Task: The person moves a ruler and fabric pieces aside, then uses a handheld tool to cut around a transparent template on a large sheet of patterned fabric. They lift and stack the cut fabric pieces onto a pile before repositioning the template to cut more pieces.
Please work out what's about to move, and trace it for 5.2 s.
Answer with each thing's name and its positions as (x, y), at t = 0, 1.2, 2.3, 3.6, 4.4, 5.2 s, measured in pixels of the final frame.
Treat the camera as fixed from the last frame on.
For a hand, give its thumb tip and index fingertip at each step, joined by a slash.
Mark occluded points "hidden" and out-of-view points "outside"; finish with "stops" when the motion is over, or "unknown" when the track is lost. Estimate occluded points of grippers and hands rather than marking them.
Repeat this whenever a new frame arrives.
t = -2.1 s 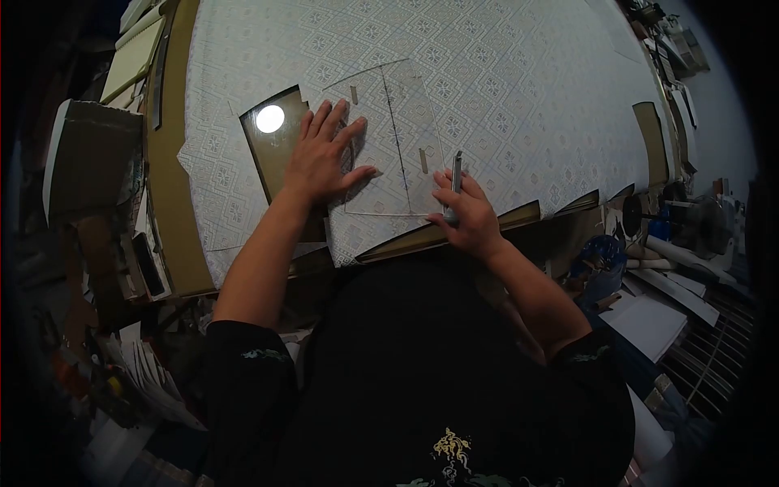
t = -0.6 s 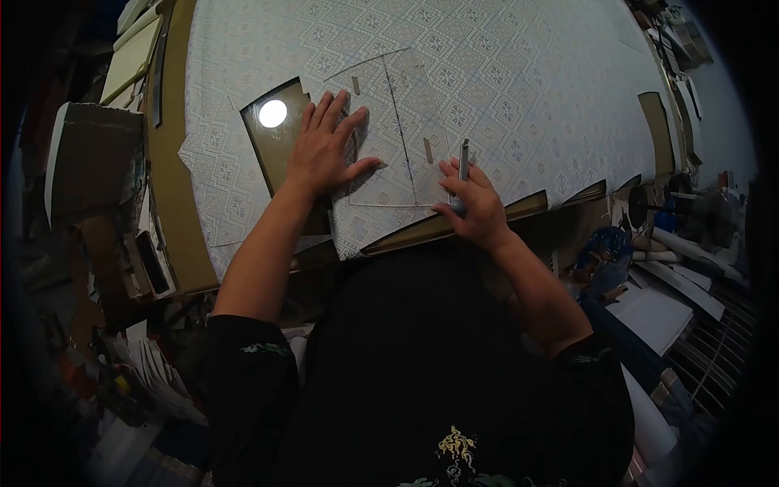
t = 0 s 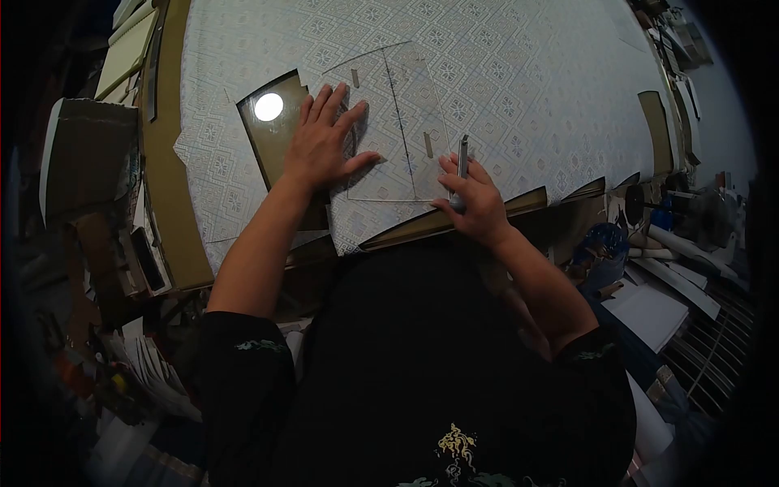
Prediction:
gray utility knife: (461, 164) (463, 164) (462, 168) (476, 200) hidden (479, 219)
right hand: (437, 202)/(444, 178) (438, 201)/(445, 178) (441, 200)/(446, 181) (471, 207)/(466, 198) (360, 239)/(351, 232) (472, 214)/(476, 209)

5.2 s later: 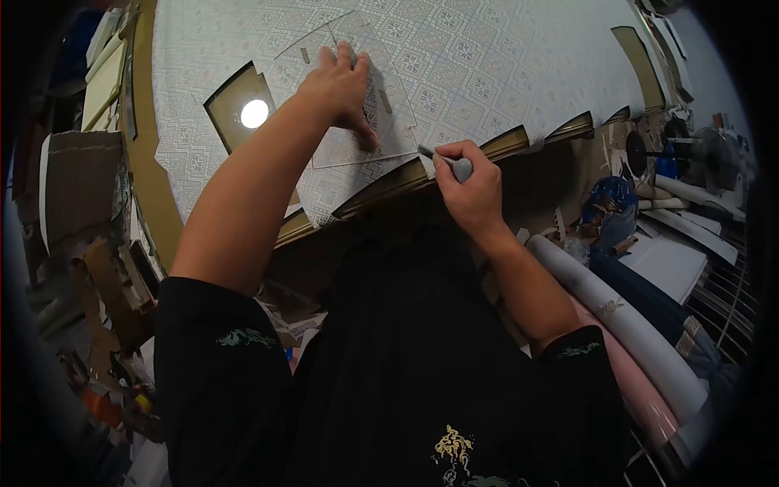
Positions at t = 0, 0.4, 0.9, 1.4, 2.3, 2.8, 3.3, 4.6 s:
gray utility knife: (447, 162) (441, 160) (431, 156) (455, 130) (442, 110) (454, 117) (443, 126) (395, 19)
right hand: (437, 158)/(441, 152) (429, 156)/(437, 151) (421, 152)/(429, 148) (442, 130)/(446, 122) (443, 119)/(434, 113) (444, 127)/(441, 120) (431, 122)/(438, 120) (384, 25)/(386, 18)

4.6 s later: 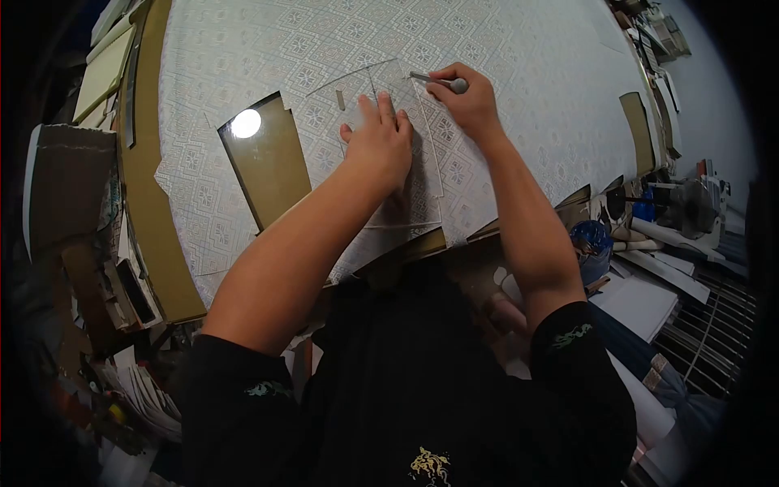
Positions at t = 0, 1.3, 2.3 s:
gray utility knife: (441, 82) (432, 84) (413, 36)
left hand: (395, 194)/(396, 109) (390, 188)/(396, 110) (388, 178)/(393, 110)
right hand: (428, 86)/(431, 77) (423, 80)/(430, 78) (411, 48)/(403, 41)

